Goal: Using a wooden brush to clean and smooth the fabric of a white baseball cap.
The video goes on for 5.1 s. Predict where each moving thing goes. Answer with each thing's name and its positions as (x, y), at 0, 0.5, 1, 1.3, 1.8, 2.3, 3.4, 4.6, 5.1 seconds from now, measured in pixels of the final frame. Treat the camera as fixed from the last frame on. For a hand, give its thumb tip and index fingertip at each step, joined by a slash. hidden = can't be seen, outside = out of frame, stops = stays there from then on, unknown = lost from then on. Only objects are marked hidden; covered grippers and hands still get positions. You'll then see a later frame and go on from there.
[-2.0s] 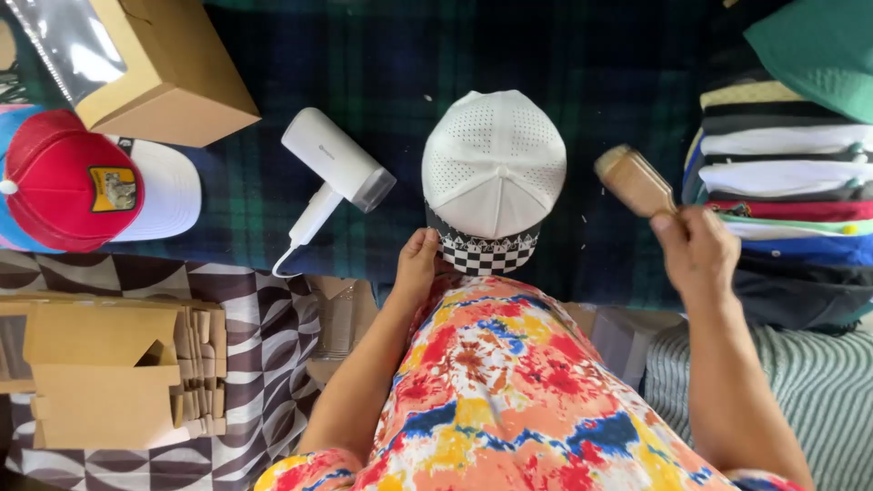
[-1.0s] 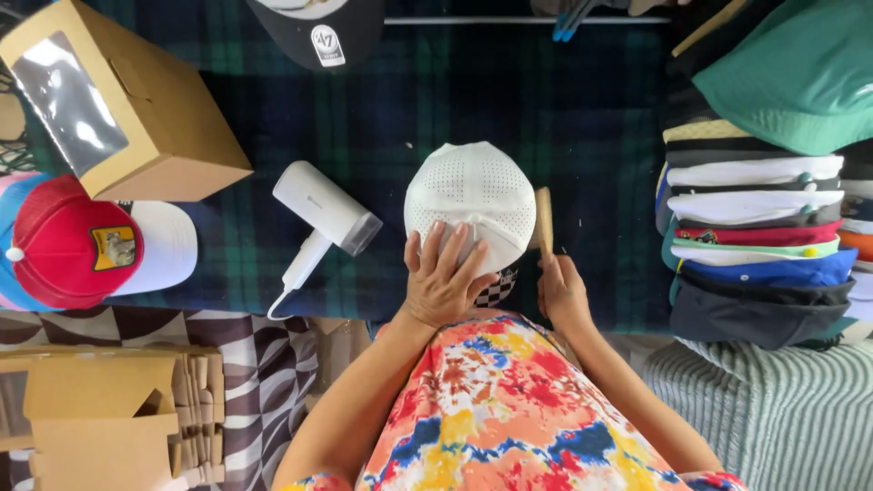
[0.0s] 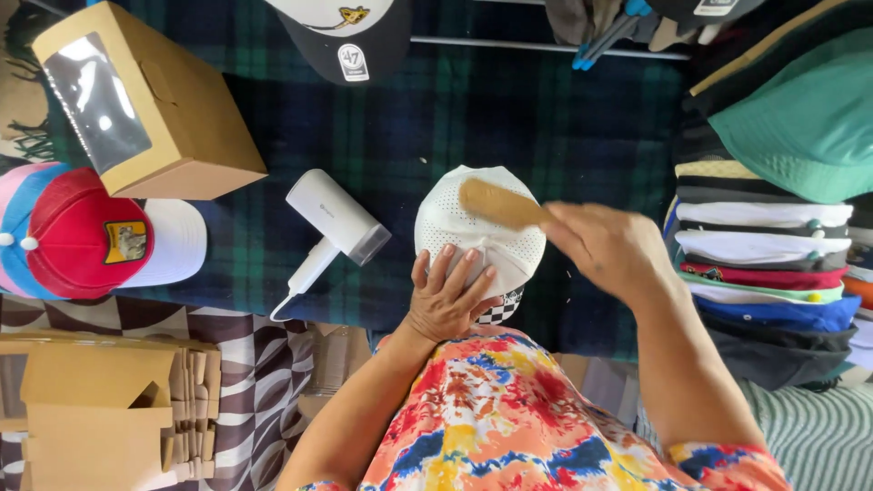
wooden brush: (505, 207) (499, 170) (527, 145) (527, 170) (524, 172) (533, 204) (571, 240) (552, 261) (556, 172)
right hand: (549, 227)/(548, 209) (537, 197)/(537, 177) (555, 163)/(563, 162) (562, 200)/(564, 195) (558, 201)/(558, 195) (548, 251)/(555, 243) (576, 282)/(568, 285) (562, 293)/(543, 307) (571, 222)/(568, 212)

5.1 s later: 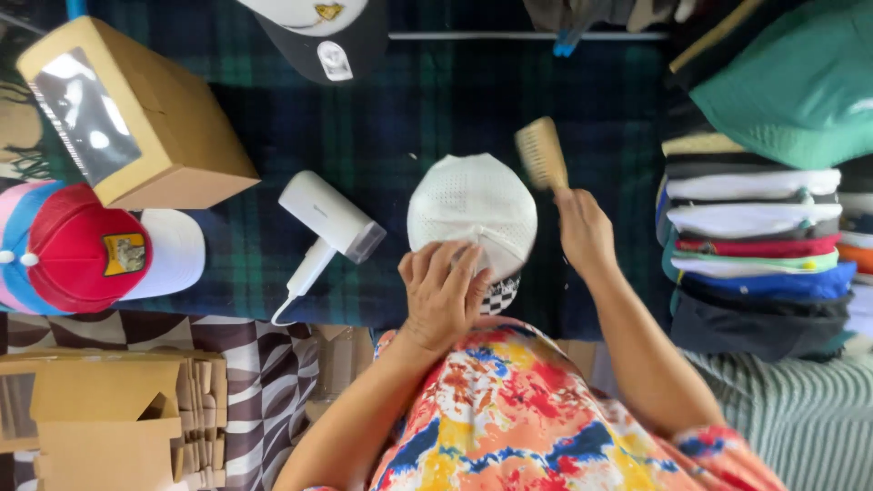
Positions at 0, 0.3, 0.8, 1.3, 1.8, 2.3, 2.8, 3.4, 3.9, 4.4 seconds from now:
wooden brush: (544, 157) (483, 171) (488, 170) (522, 157) (457, 161) (495, 145) (428, 181) (393, 250) (396, 242) (397, 267)
white baseball cap with checkered brim: (472, 228) (472, 230) (471, 226) (472, 230) (473, 230) (471, 232) (469, 235) (454, 240) (463, 237) (463, 237)
left hand: (490, 275)/(480, 246) (491, 217)/(492, 208) (458, 174)/(435, 189) (498, 150)/(478, 168) (428, 174)/(411, 191) (475, 137)/(453, 163) (404, 214)/(394, 226) (381, 274)/(390, 294) (393, 278)/(396, 297) (393, 292)/(402, 310)
right hand: (562, 206)/(558, 196) (478, 250)/(480, 225) (482, 273)/(484, 261) (482, 268)/(482, 254) (487, 270)/(484, 257) (486, 267)/(484, 254) (484, 263)/(492, 256) (483, 202)/(487, 174) (490, 192)/(490, 165) (493, 190)/(494, 161)

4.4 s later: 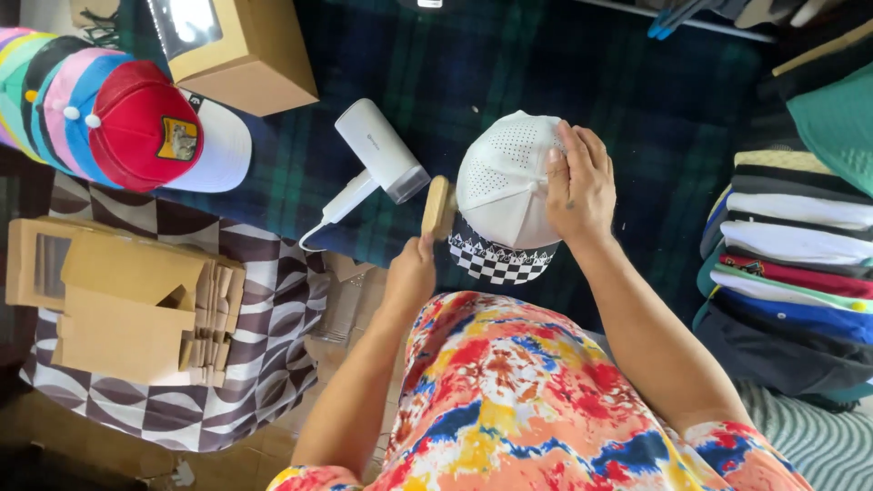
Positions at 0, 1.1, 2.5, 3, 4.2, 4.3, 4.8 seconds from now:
wooden brush: (436, 213) (444, 169) (504, 114) (517, 118) (582, 141) (583, 122) (555, 132)
left hand: (428, 235)/(430, 257) (458, 199)/(458, 219) (473, 141)/(458, 134) (481, 140)/(473, 135) (565, 127)/(532, 138) (561, 110)/(531, 126) (516, 129)/(497, 137)
right hand: (557, 152)/(564, 124) (559, 151)/(563, 129) (556, 209)/(567, 195) (531, 226)/(532, 223) (528, 226)/(533, 221) (529, 225)/(533, 220) (535, 228)/(535, 221)

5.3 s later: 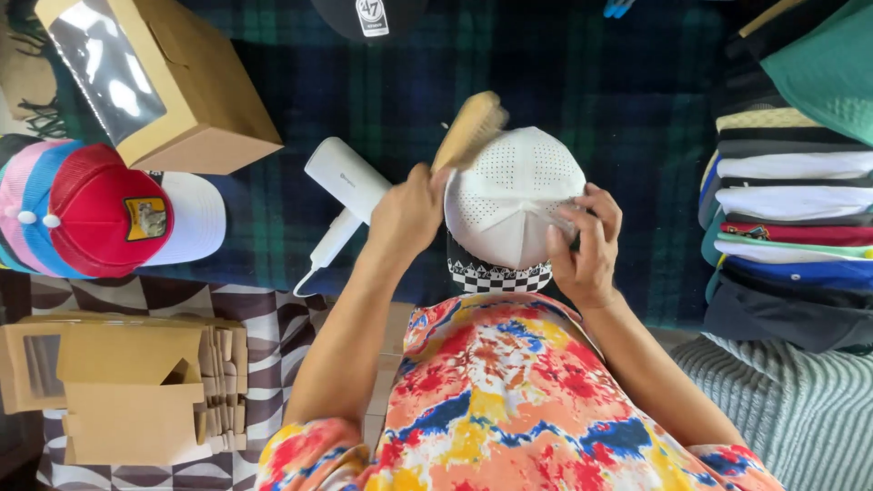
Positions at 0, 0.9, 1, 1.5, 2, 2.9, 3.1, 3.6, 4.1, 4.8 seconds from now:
wooden brush: (468, 134) (505, 227) (451, 217) (417, 235) (416, 247) (442, 256) (437, 262) (530, 254) (482, 202) (436, 122)
white baseball cap with checkered brim: (511, 209) (499, 221) (505, 222) (499, 221) (500, 219) (501, 217) (505, 217) (500, 216) (502, 216) (511, 208)
left hand: (447, 173)/(429, 186) (484, 266)/(465, 266) (446, 258)/(438, 263) (412, 273)/(407, 279) (392, 267)/(378, 262) (411, 260)/(398, 249) (408, 279)/(385, 274) (490, 281)/(477, 279) (459, 243)/(450, 242) (431, 173)/(421, 188)
right hand: (555, 227)/(562, 214) (552, 185)/(553, 156) (554, 182)/(553, 153) (553, 182)/(552, 153) (552, 177)/(554, 152) (550, 177)/(555, 150) (550, 177)/(556, 151) (558, 170)/(552, 153) (565, 164)/(555, 153) (587, 184)/(591, 168)

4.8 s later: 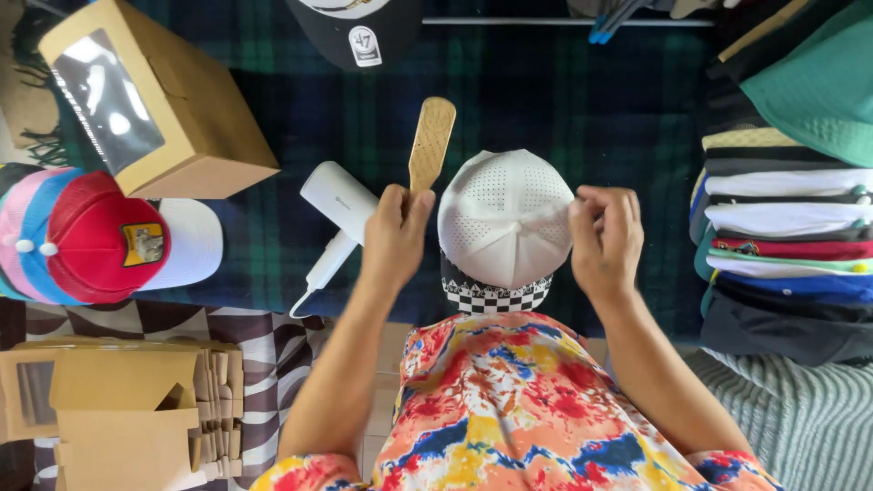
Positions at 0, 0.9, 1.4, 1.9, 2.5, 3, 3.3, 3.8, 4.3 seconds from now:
wooden brush: (430, 146) (574, 151) (556, 160) (590, 214) (601, 189) (593, 146) (525, 173) (536, 231) (582, 226)
white baseball cap with checkered brim: (505, 229) (507, 224) (508, 222) (511, 223) (504, 230) (504, 209) (499, 211) (503, 207) (496, 204)
left hand: (425, 196)/(416, 210) (530, 286)/(525, 251) (530, 284)/(532, 252) (535, 287)/(520, 250) (435, 228)/(430, 205) (436, 201)/(439, 181) (457, 268)/(444, 251) stops
right hand: (578, 205)/(581, 189) (606, 176)/(608, 161) (584, 173)/(582, 175) (602, 247)/(583, 245) (615, 226)/(586, 240) (601, 181)/(577, 189) (558, 209)/(568, 199) (555, 267)/(568, 266) (588, 262)/(583, 257)

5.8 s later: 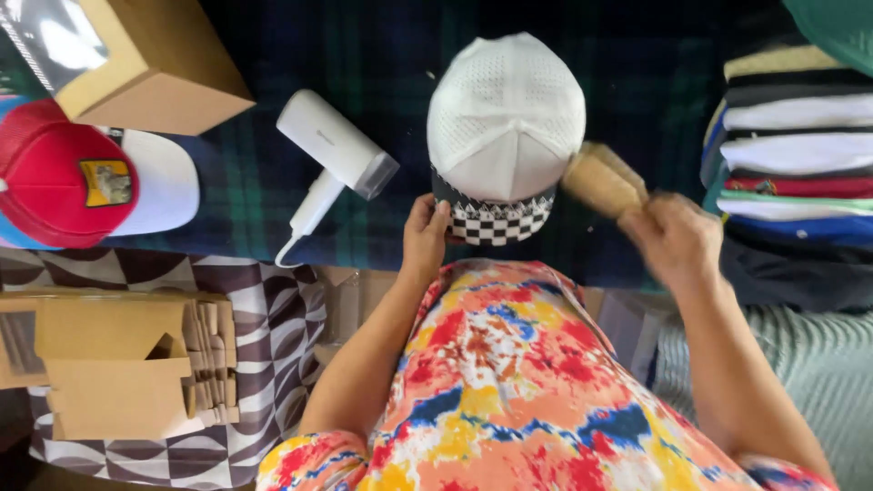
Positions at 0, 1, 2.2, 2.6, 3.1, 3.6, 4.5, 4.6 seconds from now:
wooden brush: (606, 183) (511, 224) (594, 192) (589, 198) (626, 65) (548, 90) (608, 105) (619, 84)
left hand: (443, 204)/(446, 198) (444, 203)/(446, 204) (440, 203)/(449, 206) (463, 221)/(459, 219) stops
right hand: (627, 213)/(649, 220) (535, 230)/(545, 230) (624, 211)/(640, 201) (609, 218)/(635, 203) (643, 123)/(656, 142) (592, 127)/(610, 128) (629, 151)/(626, 164) (635, 138)/(643, 146)

